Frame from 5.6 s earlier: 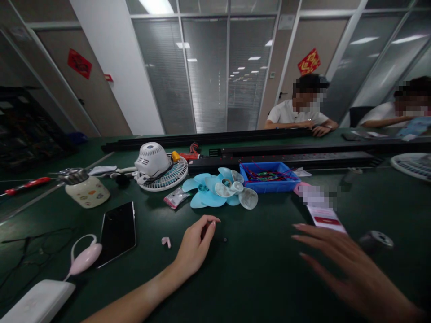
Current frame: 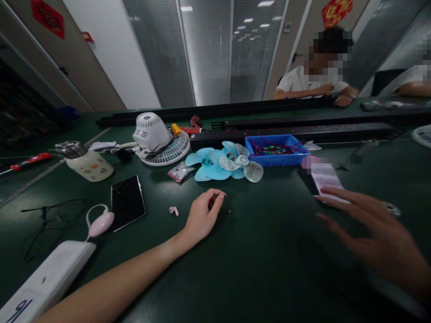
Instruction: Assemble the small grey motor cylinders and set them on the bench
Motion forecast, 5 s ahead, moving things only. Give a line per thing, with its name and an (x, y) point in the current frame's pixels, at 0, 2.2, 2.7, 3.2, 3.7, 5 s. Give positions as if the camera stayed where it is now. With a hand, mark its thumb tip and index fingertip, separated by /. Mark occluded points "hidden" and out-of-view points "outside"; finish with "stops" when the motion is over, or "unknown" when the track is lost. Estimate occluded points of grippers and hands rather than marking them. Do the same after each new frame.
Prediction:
small grey motor cylinder: (389, 210) hidden hidden (319, 234) (252, 291) (252, 292)
left hand: (179, 196)/(182, 197) (181, 197)/(183, 198) (182, 199)/(183, 199) (181, 199)/(182, 198) (185, 200)/(187, 203) (187, 203)/(189, 198)

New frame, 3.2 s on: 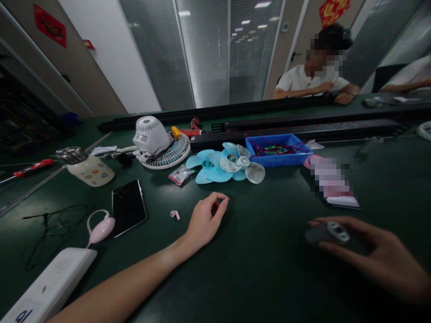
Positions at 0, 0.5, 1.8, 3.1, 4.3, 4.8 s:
small grey motor cylinder: (327, 235) (257, 297) (257, 296) (257, 297) hidden hidden
left hand: (183, 201)/(184, 201) (186, 203)/(189, 205) (189, 205)/(190, 201) (172, 191)/(176, 189) (166, 195)/(174, 188) (166, 196)/(172, 184)
right hand: (281, 245)/(276, 223) outside/(193, 292) outside/(194, 292) outside/(193, 293) unknown

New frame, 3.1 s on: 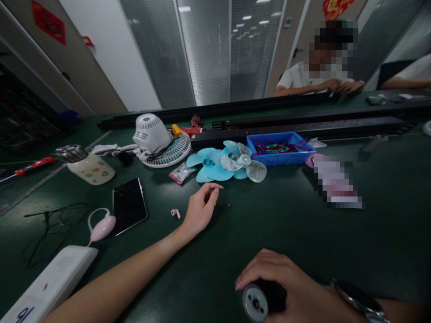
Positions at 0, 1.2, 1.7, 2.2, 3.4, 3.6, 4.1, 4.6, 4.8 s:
small grey motor cylinder: (262, 299) hidden hidden (401, 206) (428, 209) stops
left hand: (174, 189)/(178, 188) (167, 194)/(176, 187) (167, 194)/(173, 183) stops

